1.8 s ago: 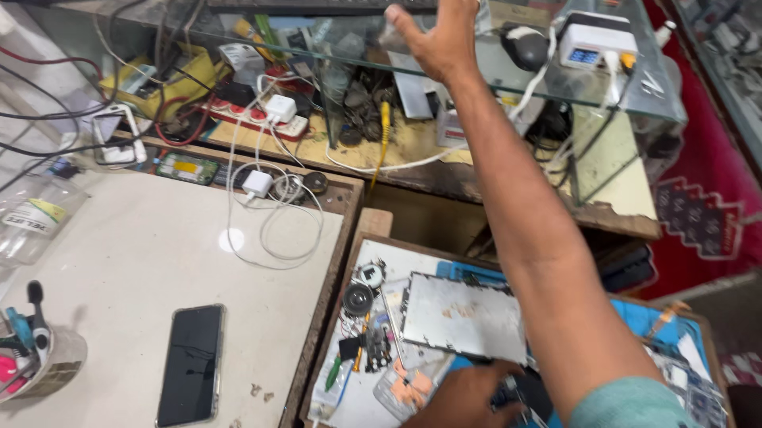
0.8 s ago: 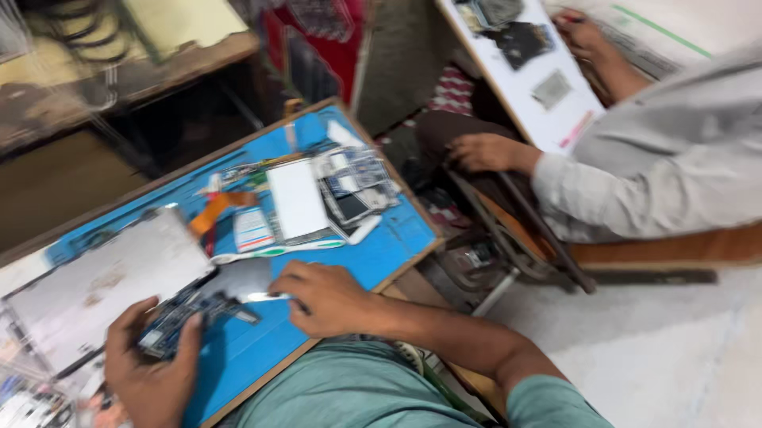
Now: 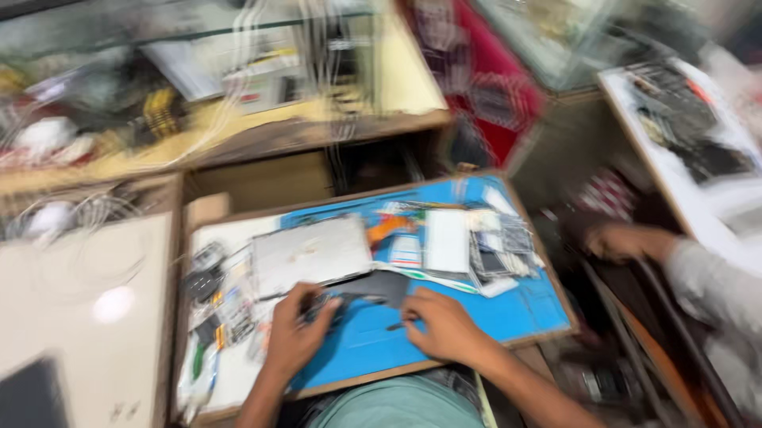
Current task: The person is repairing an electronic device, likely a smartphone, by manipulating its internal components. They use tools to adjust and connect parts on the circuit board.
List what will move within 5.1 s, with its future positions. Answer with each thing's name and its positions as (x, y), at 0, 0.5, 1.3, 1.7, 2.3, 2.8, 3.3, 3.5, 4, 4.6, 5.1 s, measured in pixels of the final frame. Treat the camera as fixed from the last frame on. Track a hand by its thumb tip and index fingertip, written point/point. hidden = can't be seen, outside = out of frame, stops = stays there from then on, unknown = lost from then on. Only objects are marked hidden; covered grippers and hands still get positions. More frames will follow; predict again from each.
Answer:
blue phone circuit board: (324, 308) (331, 304) (337, 310) (336, 307) (348, 310) (349, 301) (338, 291) (345, 295) (345, 301) (350, 307) (346, 290)
small thin metal blade tool: (398, 325) (399, 320) (401, 314) (407, 302) (401, 295) (397, 285) (377, 284) (373, 292) (400, 282) (406, 273) (407, 264)
left hand: (333, 308)/(320, 302) (342, 307)/(331, 299) (348, 317)/(337, 294) (348, 313)/(337, 290) (357, 309)/(347, 294) (356, 301)/(348, 271) (347, 295)/(339, 266) (350, 300)/(344, 267) (350, 310)/(346, 285) (361, 315)/(356, 292) (350, 294)/(348, 285)
right hand: (408, 327)/(406, 317) (409, 327)/(410, 321) (412, 316)/(411, 312) (417, 302)/(411, 296) (410, 288)/(409, 281) (408, 287)/(403, 276) (389, 293)/(389, 287) (384, 303)/(381, 295) (408, 286)/(406, 281) (419, 275)/(412, 270) (419, 264)/(416, 260)

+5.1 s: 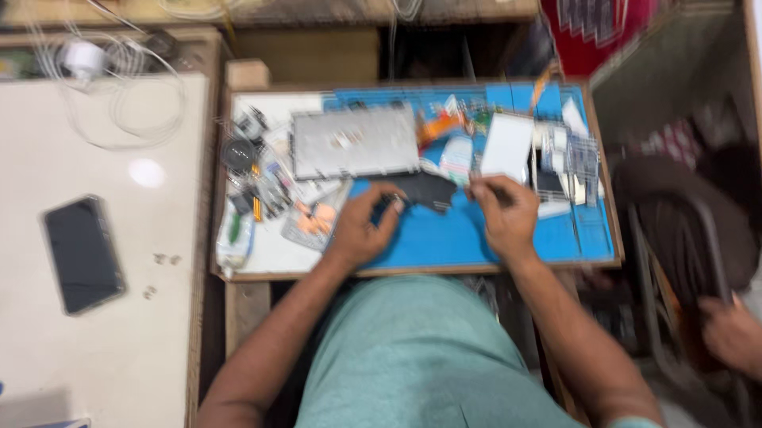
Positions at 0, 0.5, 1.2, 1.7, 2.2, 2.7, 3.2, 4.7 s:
blue phone circuit board: (395, 204) (398, 203) (385, 212) (387, 216) (395, 217) (393, 215) (392, 217) (378, 207)
small thin metal blade tool: (467, 188) (458, 195) (445, 207) (440, 210) (435, 213) (439, 217) (434, 217) hidden
left hand: (400, 210)/(398, 199) (400, 205)/(398, 198) (395, 212)/(392, 202) (397, 221)/(386, 213) (408, 227)/(398, 212) (404, 222)/(395, 208) (405, 223)/(398, 211) (386, 211)/(380, 213)
right hand: (478, 190)/(474, 185) (466, 197)/(467, 190) (451, 212)/(452, 203) (433, 216)/(433, 207) (445, 212)/(445, 201) (444, 217)/(444, 209) stops

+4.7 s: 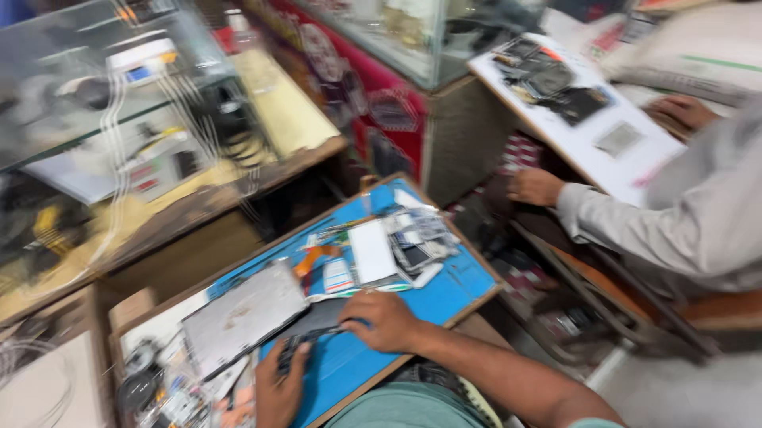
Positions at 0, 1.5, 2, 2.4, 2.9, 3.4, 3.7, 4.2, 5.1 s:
left hand: (306, 345)/(304, 348) (308, 344)/(295, 335) (312, 345)/(302, 339) (310, 346)/(295, 334) (309, 345)/(291, 334) (307, 347)/(294, 339) (308, 347)/(294, 342) stops

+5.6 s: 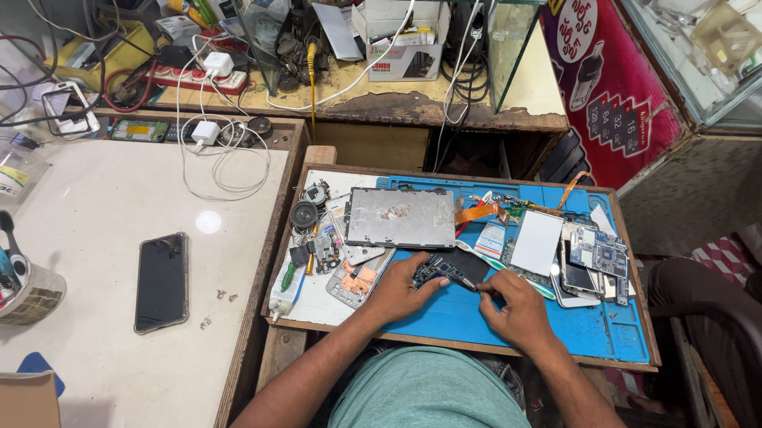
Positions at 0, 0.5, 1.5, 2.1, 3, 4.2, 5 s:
blue phone circuit board: (437, 270) (434, 273) (435, 273) (438, 274) (431, 264) (431, 271) (427, 296)
left hand: (446, 283)/(434, 269) (443, 285)/(428, 259) (442, 287)/(429, 267) (445, 287)/(431, 257) (441, 282)/(430, 259) (437, 295)/(419, 242) (437, 301)/(426, 279)

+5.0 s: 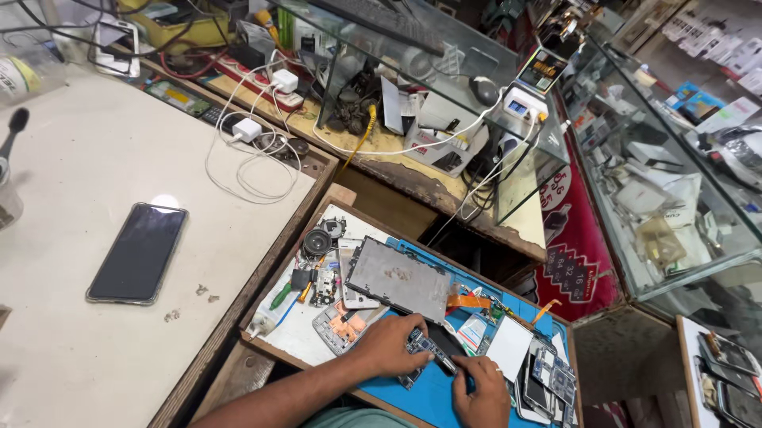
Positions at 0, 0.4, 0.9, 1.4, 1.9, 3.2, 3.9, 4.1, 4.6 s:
blue phone circuit board: (421, 351) (426, 342) (427, 341) (431, 354) (430, 355) (432, 356) (429, 345) (430, 344) (423, 331)
small thin metal blade tool: (456, 363) (459, 367) (469, 355) (461, 361) (462, 363) (461, 367) (462, 364) stops
left hand: (431, 359)/(424, 335) (430, 354)/(423, 331) (432, 355)/(426, 330) (432, 368)/(431, 339) (432, 369)/(428, 341) (435, 374)/(434, 342) (431, 370)/(440, 325) (433, 369)/(442, 326) (430, 345)/(434, 312)
right hand: (460, 370)/(458, 358) (460, 374)/(460, 364) (476, 367)/(477, 354) (460, 369)/(463, 355) (462, 371)/(464, 357) (465, 374)/(463, 349) (462, 373)/(464, 355) (462, 372)/(465, 361) (466, 370)/(470, 362)

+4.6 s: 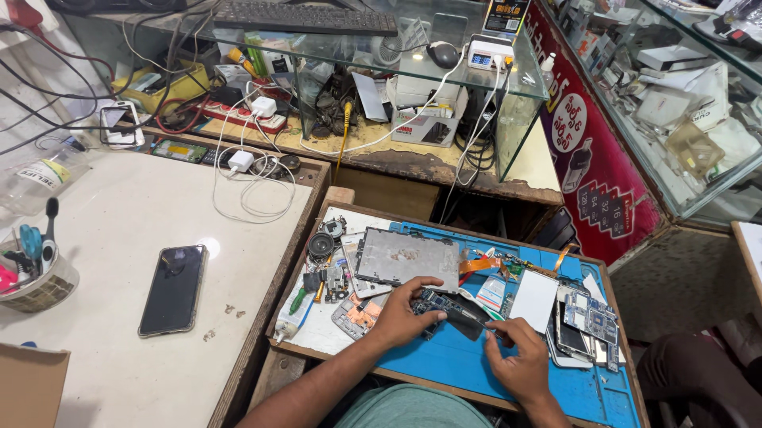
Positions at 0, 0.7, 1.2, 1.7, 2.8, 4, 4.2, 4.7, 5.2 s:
blue phone circuit board: (436, 307) (436, 308) (441, 306) (446, 311) (445, 312) (444, 317) (434, 316) (423, 291) (415, 278)
small thin metal blade tool: (487, 328) (499, 324) (496, 318) (487, 324) (489, 334) (488, 337) (495, 344) (486, 337) (470, 326)
left hand: (444, 318)/(442, 286) (444, 316)/(446, 301) (449, 316)/(449, 288) (456, 321)/(452, 304) (452, 324)/(448, 307) (453, 328)/(444, 315) (449, 307)/(440, 304) (431, 291)/(424, 295) (417, 277)/(415, 279)
right hand: (488, 335)/(490, 325) (509, 321)/(510, 310) (502, 323)/(512, 312) (495, 327)/(496, 319) (496, 336)/(498, 328) (494, 342)/(494, 337) (495, 334)/(496, 327) (496, 344)/(494, 340) (477, 334)/(475, 328)

